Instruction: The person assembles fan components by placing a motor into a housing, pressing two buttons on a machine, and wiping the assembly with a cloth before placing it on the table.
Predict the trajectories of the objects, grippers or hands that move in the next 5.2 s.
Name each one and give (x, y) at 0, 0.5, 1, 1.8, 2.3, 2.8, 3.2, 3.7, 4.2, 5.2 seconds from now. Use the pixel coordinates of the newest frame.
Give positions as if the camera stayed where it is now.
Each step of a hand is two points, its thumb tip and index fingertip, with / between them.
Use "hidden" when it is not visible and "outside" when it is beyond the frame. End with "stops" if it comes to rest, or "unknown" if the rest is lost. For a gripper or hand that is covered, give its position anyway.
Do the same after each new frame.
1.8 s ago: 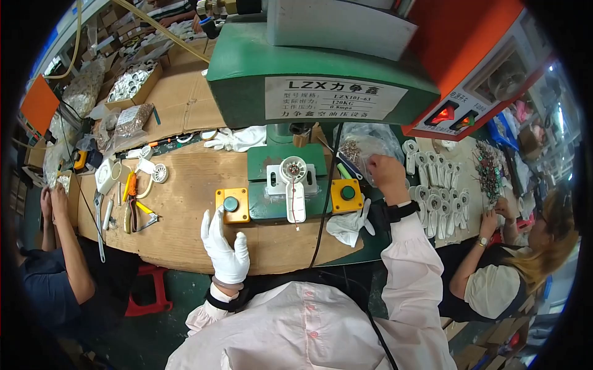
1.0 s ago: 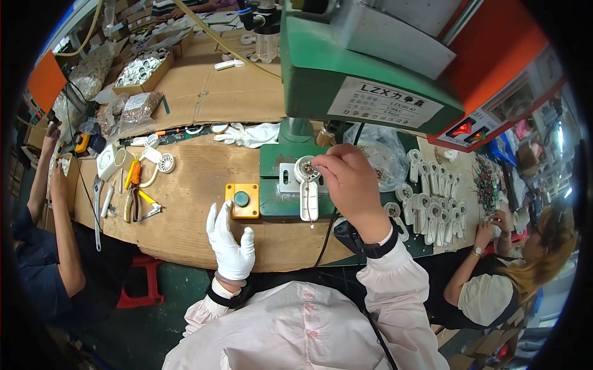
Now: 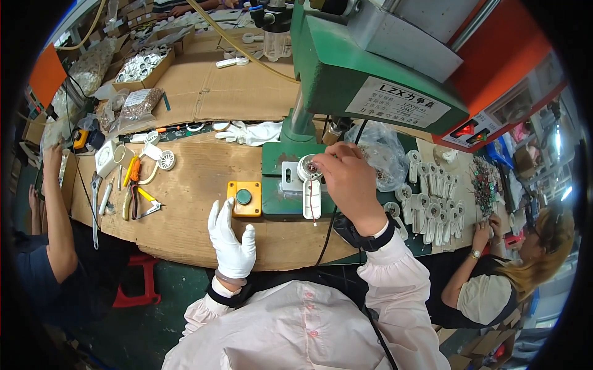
right hand: (320, 167)/(319, 162) (318, 167)/(316, 163) (321, 168)/(316, 163) (346, 170)/(342, 163) (359, 179)/(357, 175) (338, 179)/(326, 175) (340, 177)/(330, 175) (385, 175)/(382, 175) (377, 168)/(374, 169) (337, 171)/(333, 164)

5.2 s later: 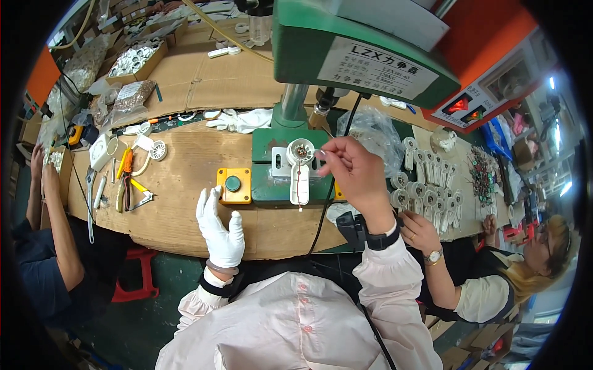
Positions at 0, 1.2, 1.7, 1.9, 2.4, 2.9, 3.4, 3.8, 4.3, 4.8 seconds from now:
white fan housing with motor: (300, 169) (300, 169) (300, 169) (300, 169) (300, 169) (300, 169) (300, 169) (300, 169) (302, 167) (279, 163)
left hand: (238, 212)/(215, 190) (255, 219)/(233, 193) (299, 223)/(288, 194) (295, 223)/(282, 193) (255, 207)/(232, 179) (240, 214)/(213, 192) (281, 207)/(273, 184) (278, 189)/(302, 182) (294, 193)/(308, 186) (283, 188)/(290, 193)
right hand: (328, 155)/(324, 149) (326, 153)/(321, 142) (367, 175)/(364, 165) (369, 181)/(367, 171) (352, 194)/(353, 176) (358, 213)/(359, 201) (366, 225)/(363, 216) (365, 224)/(361, 216) (361, 224)/(356, 218) (360, 226)/(354, 220)

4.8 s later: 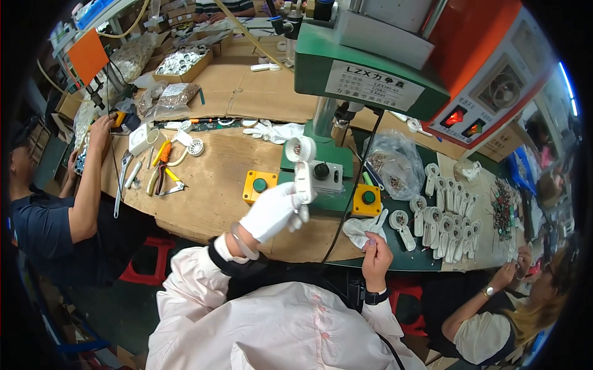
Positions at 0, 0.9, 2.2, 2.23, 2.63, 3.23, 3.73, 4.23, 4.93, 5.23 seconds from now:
white fan housing with motor: (302, 168) hidden (266, 71) stops
white fan housing with motor: (402, 228) (404, 222) (364, 237) (362, 236) (355, 241) (336, 214) (321, 175) stops
left hand: (303, 191)/(309, 197) (235, 99)/(240, 93) (348, 206)/(372, 213) (346, 207)/(370, 215) (342, 212)/(367, 219) (317, 200)/(342, 200) (305, 182)/(327, 178) (305, 188)/(326, 185) (253, 193)/(237, 166) (273, 206)/(256, 176)
right hand: (373, 240)/(367, 234) (405, 234)/(413, 228) (362, 261)/(378, 245) (361, 263)/(377, 245) (372, 240)/(378, 219) (339, 213)/(342, 175) (324, 169)/(327, 138) (342, 172)/(343, 142) (383, 187)/(383, 172) (368, 213)/(372, 194)

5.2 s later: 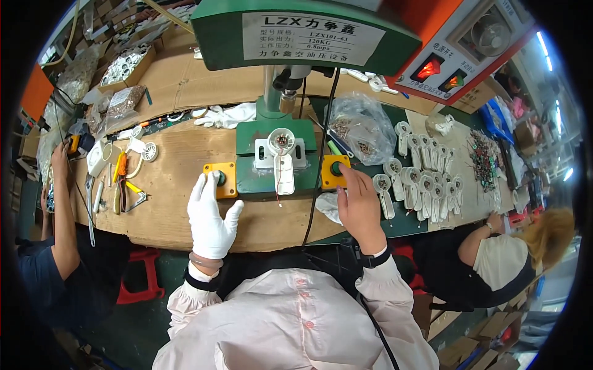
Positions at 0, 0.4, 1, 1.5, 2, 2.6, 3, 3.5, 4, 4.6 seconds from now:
left hand: (238, 201)/(213, 174) (232, 198)/(209, 174) (212, 203)/(196, 184) stops
right hand: (343, 189)/(344, 168) (366, 171)/(362, 157) (362, 143)/(360, 140) (368, 140)/(365, 136) (308, 149)/(307, 144) (287, 140)/(286, 136) (339, 167)/(338, 146) (338, 187)/(338, 166) (341, 187)/(344, 168) (346, 203)/(351, 186)

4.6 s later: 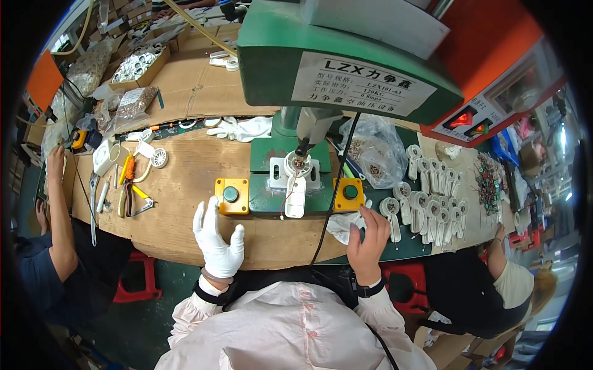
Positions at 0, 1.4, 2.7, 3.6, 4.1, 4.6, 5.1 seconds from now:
white fan housing with motor: (296, 184) (297, 181) (207, 107) (222, 78) stops
white fan housing with motor: (391, 217) (391, 217) (391, 217) (393, 212) (345, 237) (326, 249) (325, 249)
left hand: (242, 227)/(217, 203) (295, 204)/(308, 195) (203, 108)/(203, 116) (178, 187)/(194, 169) (323, 217)/(344, 213) (305, 223)/(334, 223) (306, 226)/(332, 226)
right hand: (354, 226)/(361, 211) (362, 235)/(366, 224) (356, 240)/(352, 229) (387, 223)/(401, 211) (335, 249)/(358, 221) (345, 233)/(344, 217) (375, 221)/(371, 210)

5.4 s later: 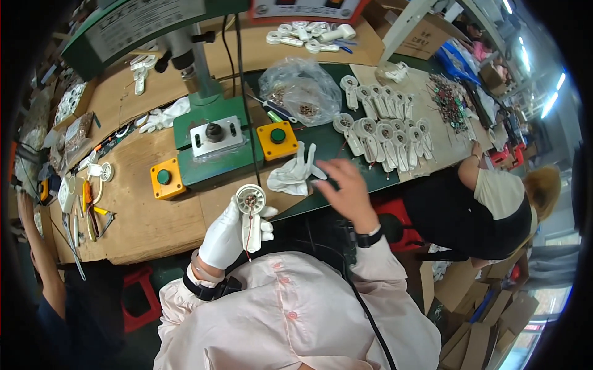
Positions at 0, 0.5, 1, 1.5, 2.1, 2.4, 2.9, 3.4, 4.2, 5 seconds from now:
white fan housing with motor: (251, 215) (299, 196) (312, 195) (305, 203) (303, 202) (315, 201) (328, 183) (343, 169) (354, 172) (428, 144)
left hand: (228, 201)/(259, 197) (279, 181)/(304, 179) (291, 176)/(317, 179) (284, 184)/(309, 182) (286, 181)/(309, 180) (296, 179)/(318, 181) (304, 163)/(323, 164) (317, 149)/(328, 149) (327, 149)/(342, 153) (408, 119)/(420, 125)
right hand: (322, 180)/(321, 164) (342, 186)/(343, 181) (353, 187)/(353, 182) (329, 183)/(324, 175) (332, 185)/(327, 179) (345, 194)/(342, 187) (479, 180)/(493, 173) (482, 184)/(491, 175) (442, 154)/(441, 147) (431, 174)/(430, 168)

